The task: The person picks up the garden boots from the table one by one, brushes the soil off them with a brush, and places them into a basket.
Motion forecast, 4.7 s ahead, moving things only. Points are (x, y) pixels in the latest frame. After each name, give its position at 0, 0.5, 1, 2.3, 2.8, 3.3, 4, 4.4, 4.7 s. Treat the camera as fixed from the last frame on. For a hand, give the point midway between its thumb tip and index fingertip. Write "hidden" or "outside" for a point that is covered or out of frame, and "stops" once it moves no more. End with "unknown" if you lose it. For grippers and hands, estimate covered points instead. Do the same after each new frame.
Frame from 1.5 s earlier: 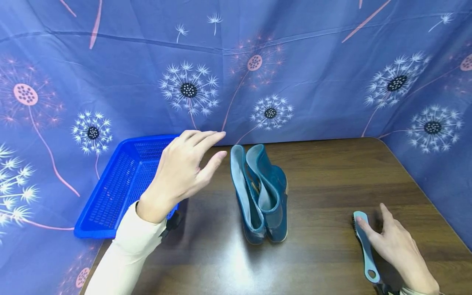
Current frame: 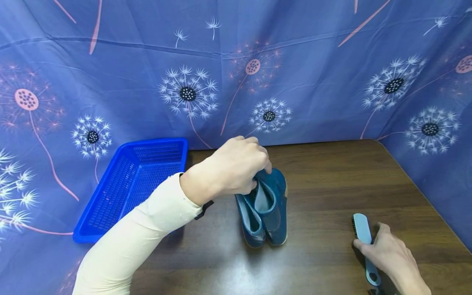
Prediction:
teal rubber boot with yellow sole: (274, 203) (279, 207) (317, 212) (275, 209) (260, 212) (254, 215) (260, 211) (266, 206) (268, 205)
light blue scrub brush: (365, 242) (368, 240) (369, 238) (348, 208) (305, 205) (284, 210) (256, 214) (255, 212) (250, 210)
tan strip of soil: hidden hidden (324, 185) (257, 196) (235, 203) (231, 204) (230, 204) (242, 198) (242, 198)
left hand: (266, 176) (278, 170) (335, 158) (234, 197) (216, 207) (213, 210) (219, 213) (225, 207) (227, 205)
right hand: (375, 238) (371, 244) (372, 241) (353, 209) (310, 204) (290, 211) (261, 217) (260, 217) (257, 217)

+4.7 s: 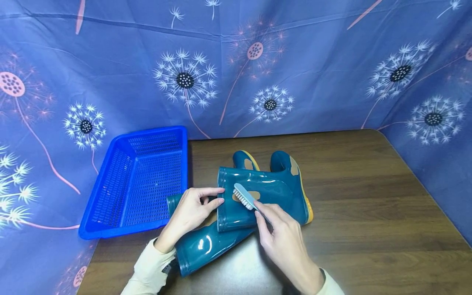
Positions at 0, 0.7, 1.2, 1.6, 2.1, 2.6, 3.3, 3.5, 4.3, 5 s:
light blue scrub brush: (252, 204) (247, 206) (253, 204) (249, 209) (246, 210) (246, 208) (248, 207) (258, 204) (246, 208) (244, 209)
right hand: (259, 210) (253, 215) (259, 215) (257, 220) (254, 222) (255, 219) (256, 218) (263, 214) (255, 217) (252, 220)

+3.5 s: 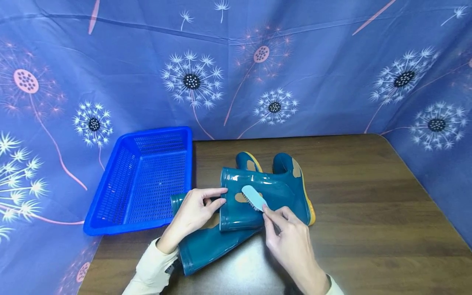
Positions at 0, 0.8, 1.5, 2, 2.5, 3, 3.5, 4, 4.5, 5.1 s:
light blue scrub brush: (261, 204) (249, 207) (247, 209) (252, 209) (254, 210) (249, 210) stops
right hand: (266, 214) (258, 217) (256, 220) (259, 219) (261, 220) (256, 220) stops

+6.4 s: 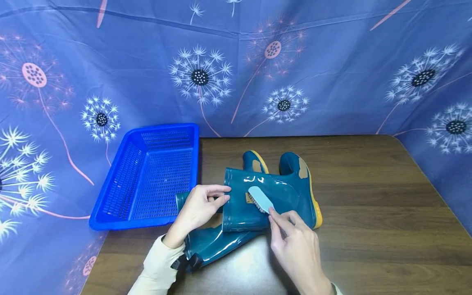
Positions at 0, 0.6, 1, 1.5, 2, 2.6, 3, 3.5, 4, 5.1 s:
teal rubber boot with yellow sole: (275, 198) (274, 197) (276, 197) (275, 197) (275, 197) (275, 199) (273, 199) (274, 199) (274, 198) (263, 200)
light blue scrub brush: (267, 206) (265, 204) (270, 205) (269, 205) (268, 204) (267, 206) (260, 208) (259, 208) (268, 203) (282, 202)
tan strip of soil: (250, 198) (250, 198) (252, 197) (252, 198) (252, 198) (253, 200) (260, 199) (259, 199) hidden hidden
right hand: (273, 217) (273, 216) (277, 216) (276, 216) (275, 216) (275, 217) (269, 220) (269, 220) (276, 216) (293, 215)

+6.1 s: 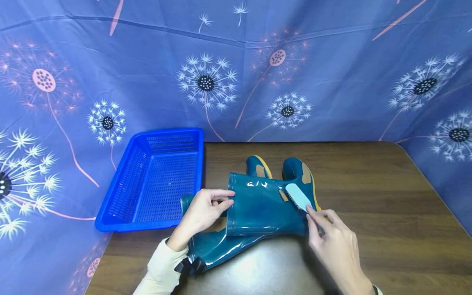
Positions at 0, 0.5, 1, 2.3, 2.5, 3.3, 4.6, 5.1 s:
light blue scrub brush: (305, 203) (313, 202) (317, 202) (317, 200) (327, 203) (311, 194) stops
tan strip of soil: (283, 195) (287, 194) (298, 189) (335, 171) stops
right hand: (312, 214) (318, 213) (321, 212) (330, 211) (334, 212) (322, 204) (325, 204) (327, 203)

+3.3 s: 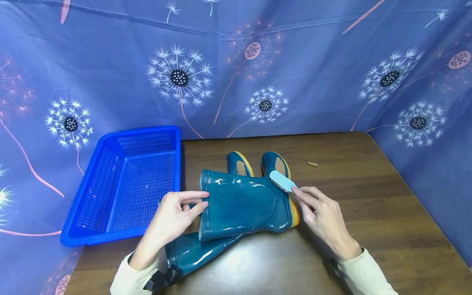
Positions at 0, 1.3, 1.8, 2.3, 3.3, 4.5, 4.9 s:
light blue scrub brush: (290, 187) (290, 187) (291, 186) (292, 184) (299, 179) (295, 178) (302, 174)
right hand: (301, 196) (303, 196) (305, 195) (304, 193) (311, 191) (307, 189) (313, 183)

